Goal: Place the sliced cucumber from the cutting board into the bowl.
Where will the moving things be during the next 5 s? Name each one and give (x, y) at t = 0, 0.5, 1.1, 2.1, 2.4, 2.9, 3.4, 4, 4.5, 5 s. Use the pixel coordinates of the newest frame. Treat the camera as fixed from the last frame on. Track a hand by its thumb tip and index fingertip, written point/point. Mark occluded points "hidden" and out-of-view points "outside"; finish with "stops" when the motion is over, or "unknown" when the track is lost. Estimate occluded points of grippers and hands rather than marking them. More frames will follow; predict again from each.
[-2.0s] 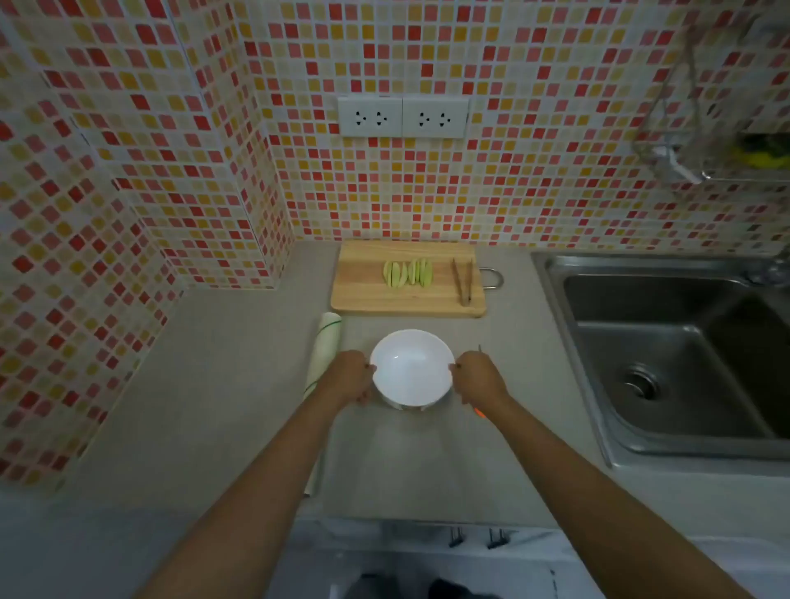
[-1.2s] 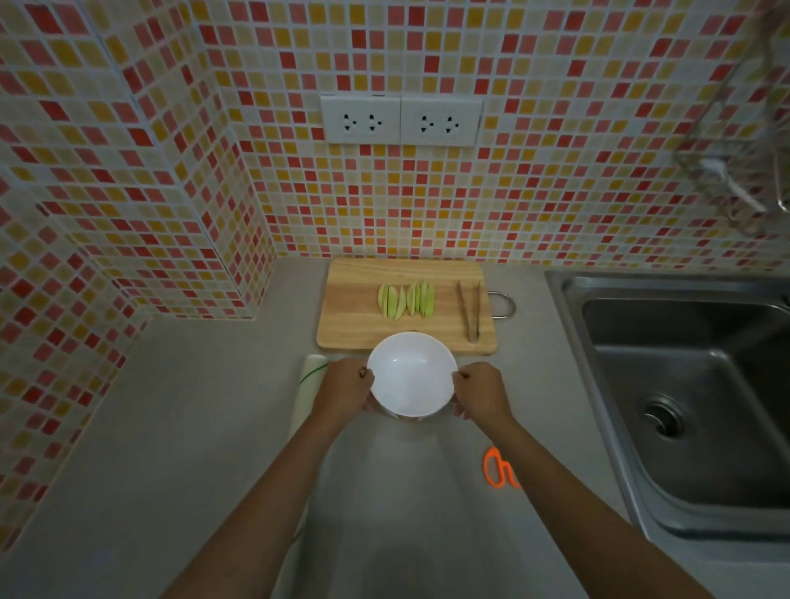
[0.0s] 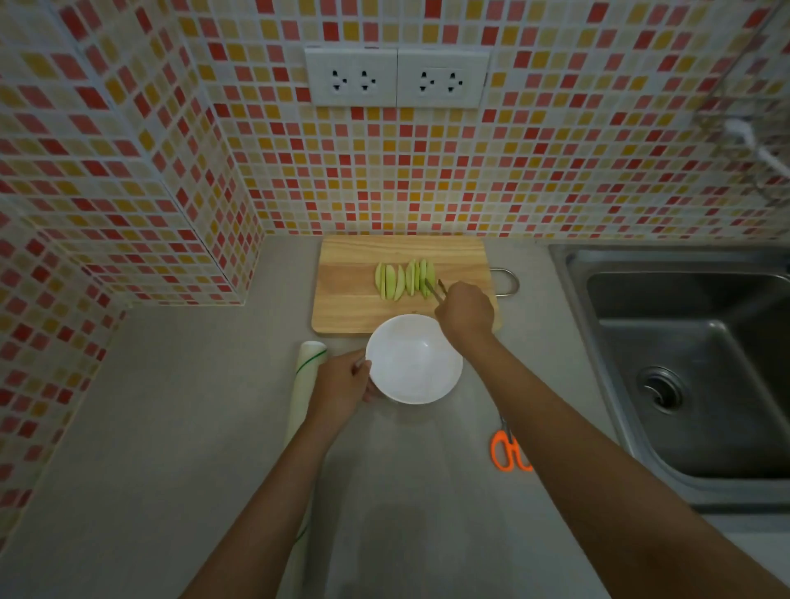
metal tongs: (438, 293) (439, 291) (444, 391) (439, 308) (437, 391) (418, 298) (427, 318) (425, 310) (418, 292) (430, 366)
cucumber slice: (431, 275) (433, 279) (419, 363) (416, 371) (416, 371) (416, 371) (416, 371) hidden hidden hidden
pair of cucumber slices: (421, 275) (421, 275) (421, 275) (425, 279) (416, 357) hidden hidden hidden hidden hidden
right hand: (455, 309)/(450, 311) (452, 308)/(449, 308) (450, 406)/(458, 424) (446, 325)/(457, 341) (445, 407)/(455, 425) (429, 309)/(426, 315) (435, 336)/(447, 355) (429, 323)/(445, 342) (424, 306)/(427, 316) (434, 381)/(446, 398)

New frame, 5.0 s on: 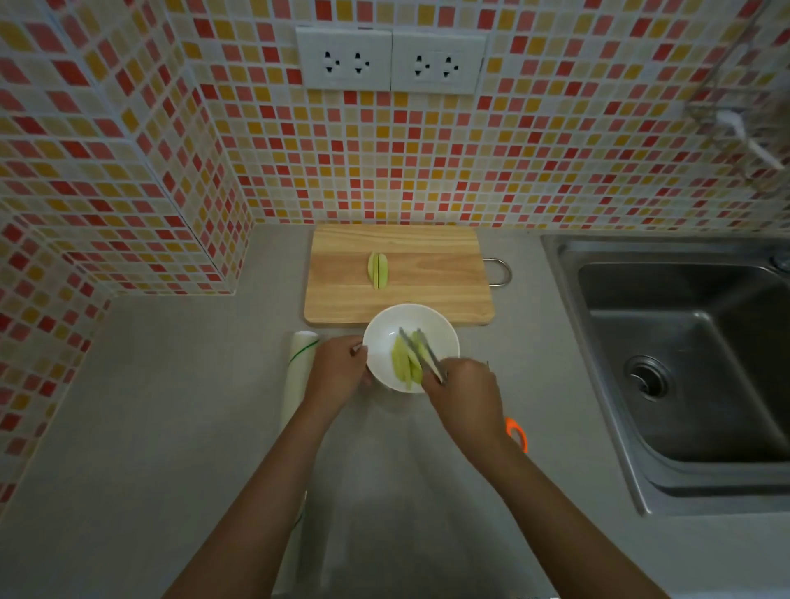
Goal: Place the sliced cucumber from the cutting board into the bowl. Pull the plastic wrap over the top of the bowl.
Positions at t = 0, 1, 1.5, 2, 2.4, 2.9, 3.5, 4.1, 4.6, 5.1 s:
white bowl: (411, 348) (412, 344) (407, 349) (404, 346) (416, 350) (421, 346) (419, 341) (429, 393) (430, 496) (445, 530)
metal tongs: (425, 354) (431, 365) (381, 285) (391, 282) (415, 379) (470, 272) (459, 273) (463, 288) stops
cucumber slice: (383, 270) (412, 332) hidden hidden hidden hidden hidden hidden hidden hidden
cucumber slice: (373, 268) (373, 268) (373, 268) (380, 263) (399, 351) hidden hidden hidden hidden hidden
left hand: (358, 350)/(374, 353) (358, 351)/(375, 350) (358, 351)/(373, 355) (357, 351)/(371, 356) (358, 350)/(374, 350) (358, 350)/(376, 346) (358, 348)/(374, 340) (357, 368)/(371, 376) (355, 407)/(373, 414) (322, 402)/(313, 385)
right hand: (429, 369)/(440, 386) (439, 383)/(453, 401) (387, 298)/(390, 309) (401, 299)/(401, 313) (422, 393)/(430, 402) (469, 285)/(480, 304) (457, 284)/(473, 297) (462, 358)/(459, 392) (465, 396)/(464, 433) (468, 399)/(459, 404)

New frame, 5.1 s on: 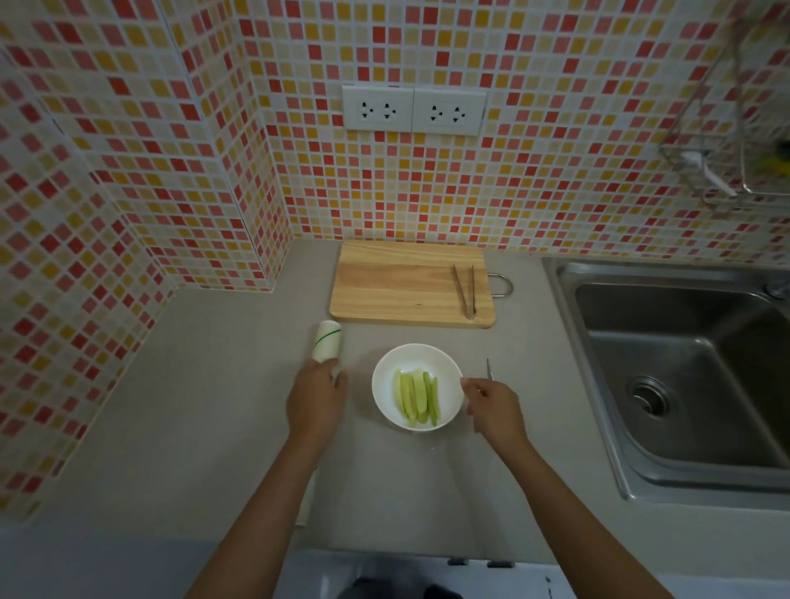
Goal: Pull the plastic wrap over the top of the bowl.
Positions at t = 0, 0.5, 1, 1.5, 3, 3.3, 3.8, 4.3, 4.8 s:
roll of plastic wrap: (315, 417) (312, 420) (365, 370) (397, 390) (384, 345) (376, 330) (379, 331) (376, 331) (376, 338)
left hand: (341, 372)/(334, 361) (322, 384)/(304, 392) (375, 332)/(370, 329) (403, 346)/(409, 361) (377, 300)/(390, 323) (368, 285)/(376, 311) (371, 288)/(377, 312) (363, 290)/(371, 312) (367, 295)/(374, 319)
right hand: (465, 379)/(458, 386) (477, 392)/(472, 395) (435, 314)/(432, 325) (427, 319)/(425, 322) (407, 327)/(409, 355) (395, 376)/(401, 391) (397, 384)/(394, 395) (402, 387)/(399, 393) (403, 395)/(397, 408)

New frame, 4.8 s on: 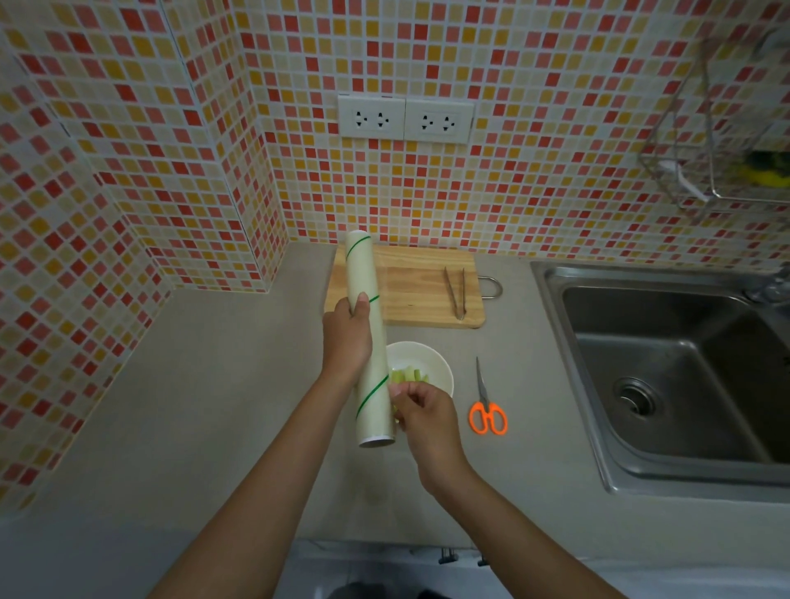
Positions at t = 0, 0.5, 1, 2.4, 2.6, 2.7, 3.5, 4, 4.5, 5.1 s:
roll of plastic wrap: (369, 337) (374, 339) (373, 342) (377, 345) (377, 342) (377, 340) (374, 337) (391, 350) (386, 363) (400, 374)
left hand: (359, 292)/(366, 315) (364, 294)/(371, 317) (363, 298)/(372, 319) (369, 301)/(375, 327) (366, 299)/(374, 323) (366, 297)/(375, 322) (362, 295)/(370, 323) (377, 308)/(395, 330) (385, 325)/(395, 344) (403, 326)/(404, 348)
right hand: (392, 386)/(386, 397) (384, 329)/(382, 338) (384, 325)/(384, 339) (405, 350)/(400, 370) (413, 342)/(408, 361) (408, 335)/(404, 364) (406, 360)/(404, 385) (411, 312)/(408, 341) (433, 332)/(420, 343) (425, 303)/(426, 323)

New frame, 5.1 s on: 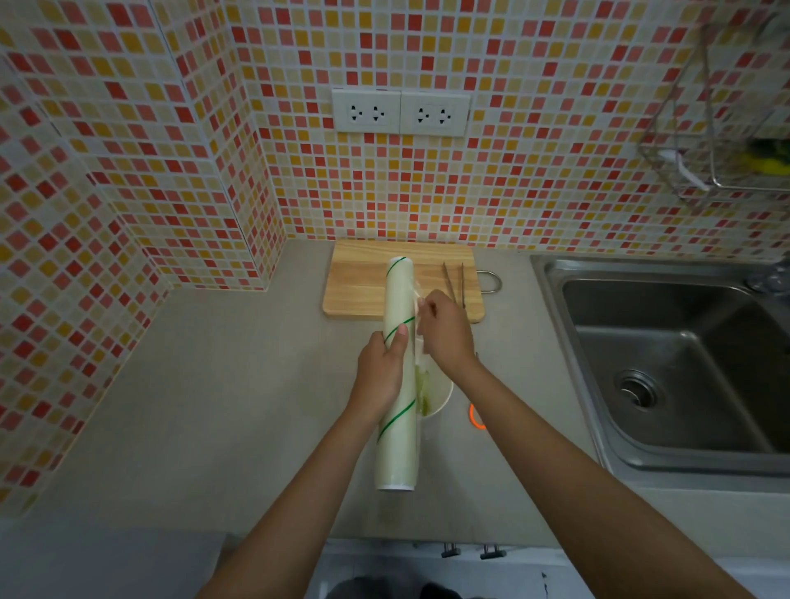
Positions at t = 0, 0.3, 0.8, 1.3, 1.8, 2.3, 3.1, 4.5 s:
roll of plastic wrap: (399, 371) (401, 375) (397, 373) (394, 362) (389, 361) (382, 364) (367, 369) (350, 380)
left hand: (401, 323)/(402, 345) (407, 331)/(405, 351) (397, 327)/(399, 351) (385, 315)/(397, 343) (412, 325)/(403, 343) (399, 334)/(390, 339) (393, 337)/(370, 338) (373, 348)/(352, 344)
right hand: (423, 298)/(425, 318) (424, 279)/(424, 303) (449, 288)/(430, 311) (435, 323)/(428, 346) (446, 318)/(434, 332) (459, 321)/(446, 334) (471, 333)/(461, 343) (476, 344)/(466, 356)

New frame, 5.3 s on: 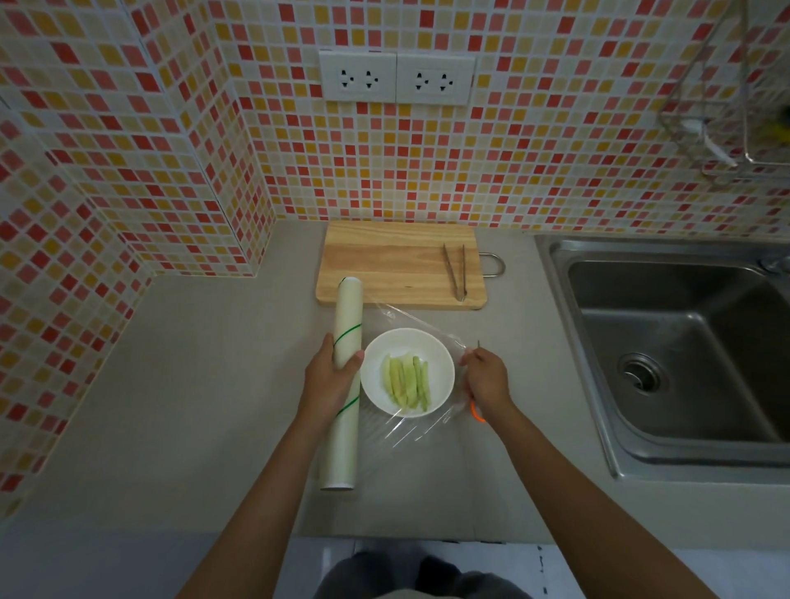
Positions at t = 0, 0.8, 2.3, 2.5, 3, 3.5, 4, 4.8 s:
roll of plastic wrap: (344, 380) (345, 381) (336, 384) (334, 383) (326, 381) (329, 376) (328, 378) (326, 372)
left hand: (358, 350)/(334, 332) (361, 353)/(343, 339) (338, 351)/(343, 354) (347, 348)/(343, 350) (334, 346)/(328, 342) (337, 342)/(336, 340) (335, 343)/(335, 342) (331, 337)/(335, 340)
right hand: (466, 358)/(459, 368) (447, 332)/(438, 322) (447, 347)/(433, 341) (447, 346)/(431, 341) (450, 349)/(433, 344) (451, 342)/(436, 334) (445, 343)/(428, 339) (447, 344)/(431, 337)

